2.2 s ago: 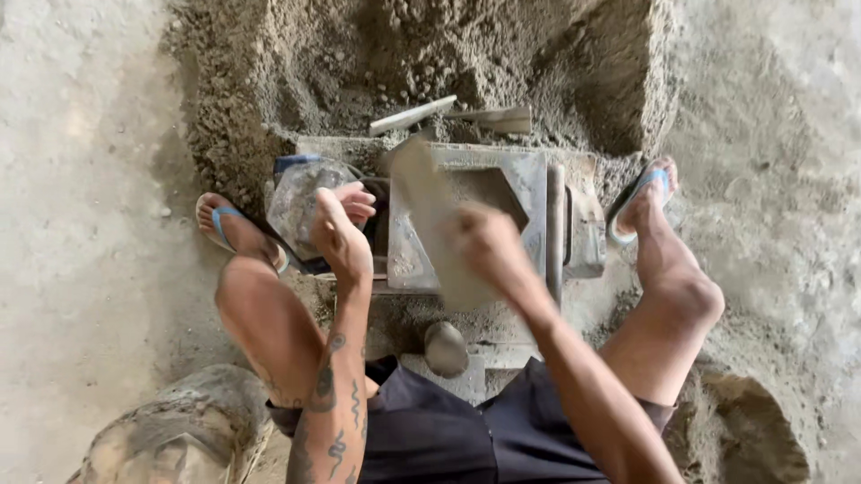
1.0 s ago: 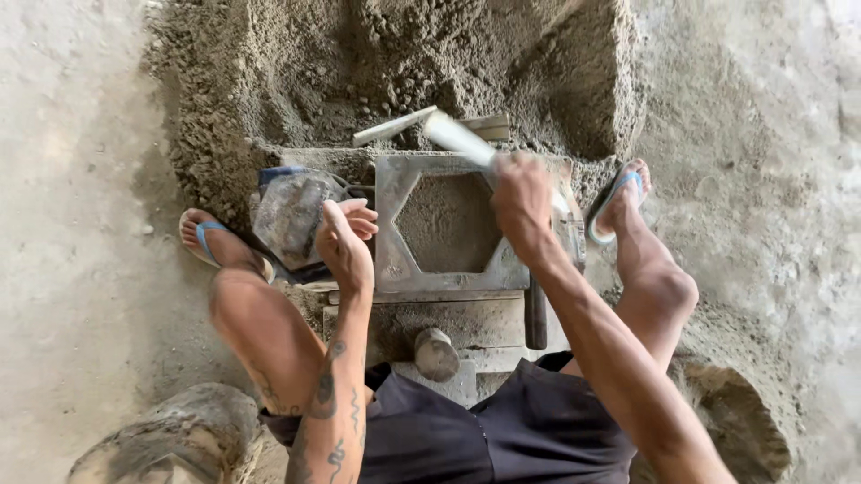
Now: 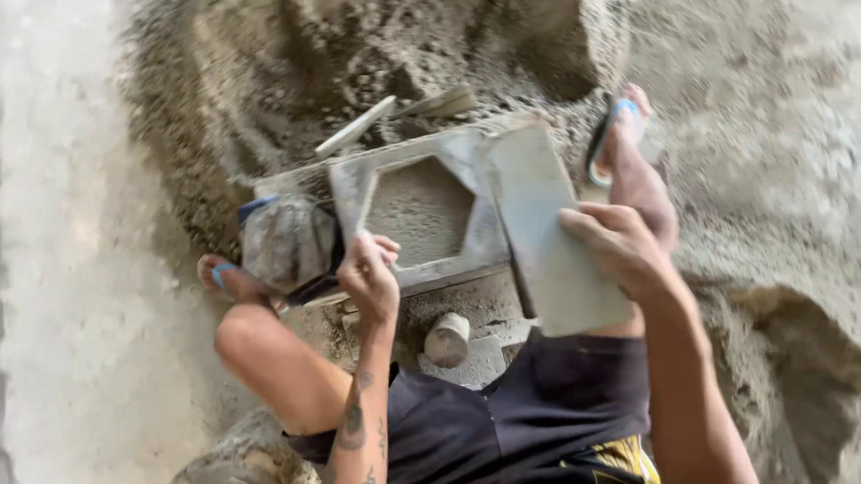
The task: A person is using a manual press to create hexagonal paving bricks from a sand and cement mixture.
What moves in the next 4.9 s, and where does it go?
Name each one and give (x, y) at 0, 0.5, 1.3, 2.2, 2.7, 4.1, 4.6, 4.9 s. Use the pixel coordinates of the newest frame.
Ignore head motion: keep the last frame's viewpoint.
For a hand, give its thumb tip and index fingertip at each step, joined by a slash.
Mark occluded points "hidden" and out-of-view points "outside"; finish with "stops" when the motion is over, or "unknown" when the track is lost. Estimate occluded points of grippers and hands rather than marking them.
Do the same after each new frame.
flat rectangular metal scraper plate: (557, 229) (756, 367) (611, 391) (777, 307) (535, 196) (386, 211) (478, 192) (501, 209)
left hand: (361, 232)/(395, 246) (768, 316)/(771, 320) (675, 388)/(655, 378) (700, 232)/(693, 202) (385, 207)/(372, 174) (279, 226)/(292, 181) (361, 226)/(366, 218) (372, 238)/(368, 234)
right hand: (559, 217)/(562, 241) (735, 370)/(728, 368) (603, 393)/(595, 391) (766, 326)/(771, 329) (532, 221)/(535, 210) (381, 230)/(416, 233) (466, 198)/(486, 214) (487, 211)/(500, 231)

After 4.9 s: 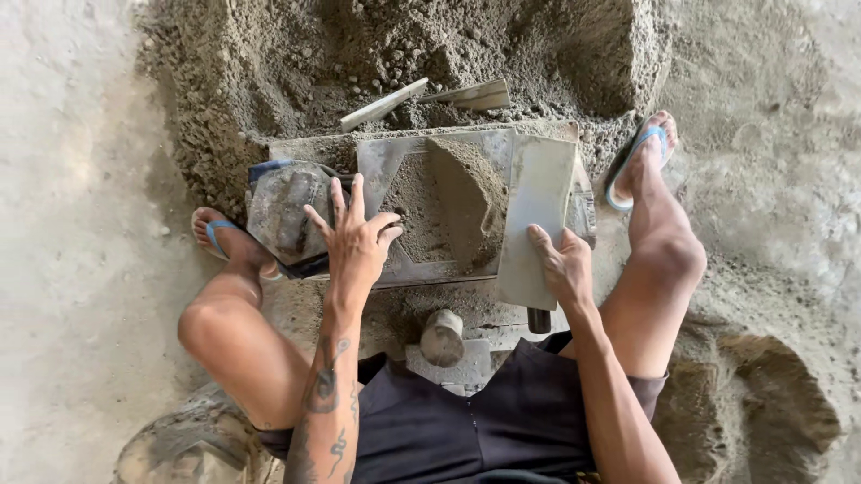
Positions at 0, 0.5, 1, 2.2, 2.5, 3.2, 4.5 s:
flat rectangular metal scraper plate: (537, 222) (540, 220) (539, 222) (538, 222) (557, 220) (450, 183) (489, 217)
left hand: (399, 228)/(396, 222) (402, 209)/(398, 213) (403, 216)/(397, 222) (413, 211)/(406, 215) (403, 197)/(395, 185) (333, 198)/(333, 175) (405, 193)/(386, 159)
right hand: (523, 222)/(530, 243) (528, 221)/(534, 244) (526, 222)/(534, 246) (526, 224)/(534, 247) (549, 220)/(559, 241) (470, 190)/(461, 184) (494, 209)/(496, 238)

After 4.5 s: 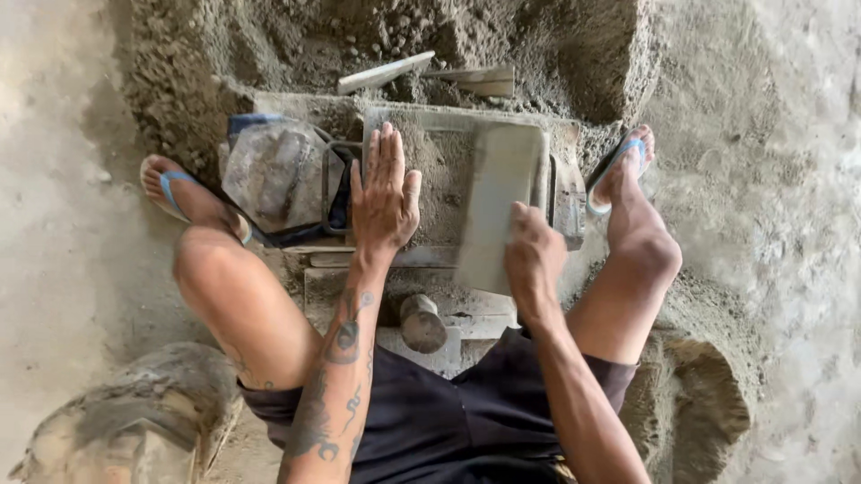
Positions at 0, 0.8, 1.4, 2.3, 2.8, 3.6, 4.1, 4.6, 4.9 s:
flat rectangular metal scraper plate: (500, 210) (743, 300) (647, 392) (664, 399) stops
left hand: (416, 175)/(398, 135) (801, 357)/(795, 268) (708, 358)/(669, 323) (482, 205)/(486, 168) (362, 190)/(330, 144) (394, 159)/(374, 115) (361, 186)/(355, 141) (399, 206)/(387, 159) (401, 181)/(390, 130)
right hand: (511, 202)/(504, 232) (687, 319)/(680, 336) (644, 393)/(631, 399) (716, 251)/(633, 216) (658, 235)/(592, 222) (625, 240)/(557, 238) (621, 238)/(553, 238) stops

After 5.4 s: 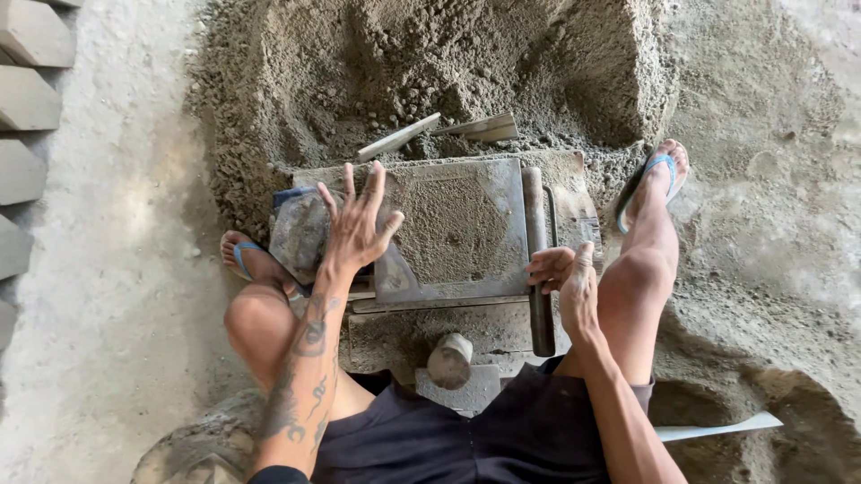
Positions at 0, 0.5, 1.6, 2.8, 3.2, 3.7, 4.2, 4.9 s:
left hand: (399, 206)/(380, 159) (426, 216)/(413, 159) (417, 228)/(393, 171) (431, 195)/(425, 191) (428, 189)/(425, 193) (447, 200)/(437, 207) (442, 201)/(430, 199) (378, 194)/(375, 182)
right hand: (595, 245)/(535, 257) (592, 244)/(534, 256) (592, 240)/(534, 253) (588, 239)/(534, 252) (585, 238)/(533, 251) (523, 216)/(524, 207) (512, 209)/(515, 213) (509, 177)/(498, 166)

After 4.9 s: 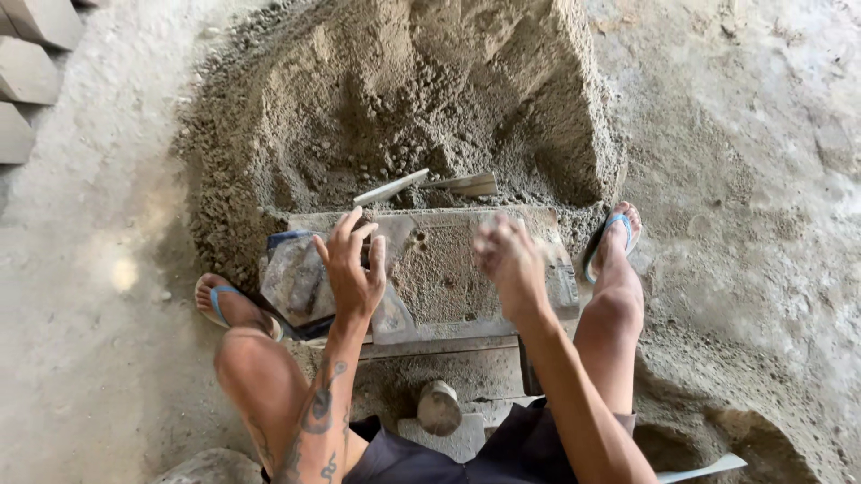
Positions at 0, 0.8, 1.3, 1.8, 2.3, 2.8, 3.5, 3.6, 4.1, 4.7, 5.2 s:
left hand: (383, 240)/(378, 229) (410, 293)/(378, 262) (433, 300)/(396, 257) (436, 304)/(405, 259) (513, 378)/(505, 298) (436, 296)/(402, 249) (446, 277)/(417, 228) (446, 276)/(417, 228) (452, 274)/(426, 224) (450, 274)/(418, 227) (489, 363)/(497, 279)
right hand: (505, 228)/(493, 218) (578, 302)/(508, 297) (547, 308)/(490, 314) (542, 309)/(486, 316) (549, 282)/(479, 273) (522, 281)/(485, 272) (522, 281)/(486, 279) (522, 280)/(486, 279) (521, 282)/(486, 280) (519, 282)/(484, 279) (521, 248)/(474, 236)

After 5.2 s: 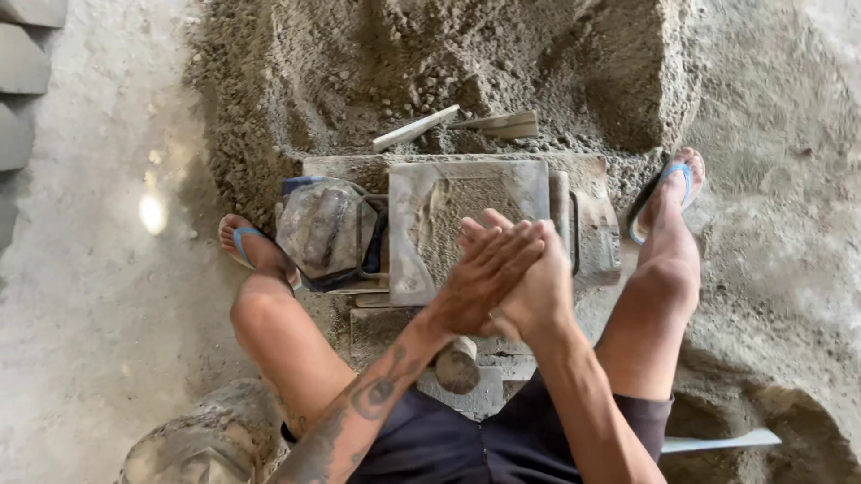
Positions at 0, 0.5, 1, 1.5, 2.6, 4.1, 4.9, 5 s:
hexagonal metal press lid with handle: (320, 223) (314, 219) (297, 221) (411, 211) (469, 235) (459, 239) stops
long cylindrical tamping rod: (561, 222) (561, 222) (561, 222) (561, 222) (561, 222) (493, 271) (497, 271) (504, 281)
left hand: (515, 338)/(530, 243) (340, 239)/(297, 226) (313, 227)/(282, 216) (416, 233)/(402, 195) (471, 257)/(466, 220) (411, 224)/(340, 215) (404, 237)/(333, 211) (404, 236)/(334, 209)
right hand: (563, 214)/(507, 193) (339, 209)/(319, 194) (330, 216)/(305, 196) (434, 235)/(432, 192) (479, 256)/(492, 222) (485, 262)/(485, 306) (498, 284)/(491, 329) (506, 277)/(497, 331)

